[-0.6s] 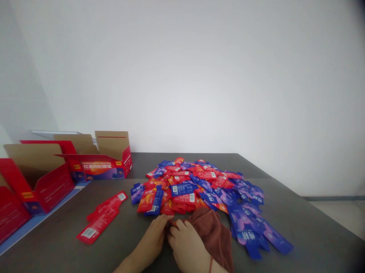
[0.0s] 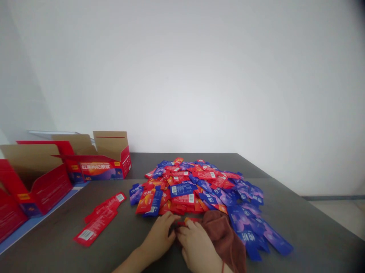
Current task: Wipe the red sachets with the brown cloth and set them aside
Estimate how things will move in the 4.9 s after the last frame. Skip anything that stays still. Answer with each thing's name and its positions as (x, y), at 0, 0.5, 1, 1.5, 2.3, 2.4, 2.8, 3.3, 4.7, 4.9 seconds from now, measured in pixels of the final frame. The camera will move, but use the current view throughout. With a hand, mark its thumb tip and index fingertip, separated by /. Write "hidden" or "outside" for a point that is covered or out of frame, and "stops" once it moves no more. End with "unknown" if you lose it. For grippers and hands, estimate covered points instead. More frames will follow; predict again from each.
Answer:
brown cloth: (224, 237) (234, 237) (231, 237) (225, 235) (233, 239) (234, 239) (233, 236) (230, 237) (227, 234) (219, 233)
red sachet: (185, 224) (188, 227) (186, 226) (181, 225) (187, 226) (187, 225) (184, 218) (185, 224) (182, 225) (177, 226)
left hand: (172, 232)/(182, 222) (177, 229)/(177, 227) (176, 225)/(176, 226) (175, 223)/(176, 224) (174, 221)/(173, 223) (173, 218)/(172, 221) (172, 212)/(171, 214) (173, 224)/(173, 224) (172, 221)/(173, 224) (170, 221)/(173, 217)
right hand: (181, 248)/(176, 242) (200, 230)/(193, 225) (198, 236)/(190, 228) (186, 234)/(180, 223) (203, 237)/(196, 222) (206, 236)/(200, 225) (207, 225)/(199, 217) (195, 241)/(186, 228) (193, 223)/(192, 222) (181, 231)/(180, 225)

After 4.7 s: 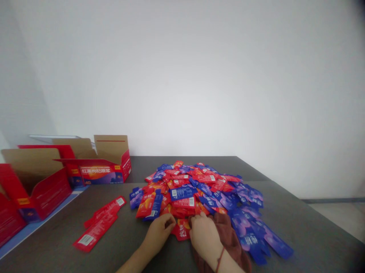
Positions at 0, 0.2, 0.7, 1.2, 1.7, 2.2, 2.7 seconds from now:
brown cloth: (228, 238) (220, 237) (220, 238) (231, 242) (233, 238) (230, 242) (225, 239)
red sachet: (183, 229) (178, 230) (183, 224) (187, 228) (184, 219) (188, 230) (185, 229)
left hand: (173, 225)/(174, 229) (171, 225)/(174, 221) (169, 224)/(174, 223) (174, 228)/(176, 224) (170, 215)/(171, 219) (167, 238)/(182, 229) (169, 239)/(185, 214)
right hand: (194, 227)/(192, 226) (181, 235)/(181, 230) (178, 251)/(173, 242) (198, 251)/(190, 237) (209, 221)/(199, 210) (194, 257)/(185, 252) (190, 246)/(185, 243)

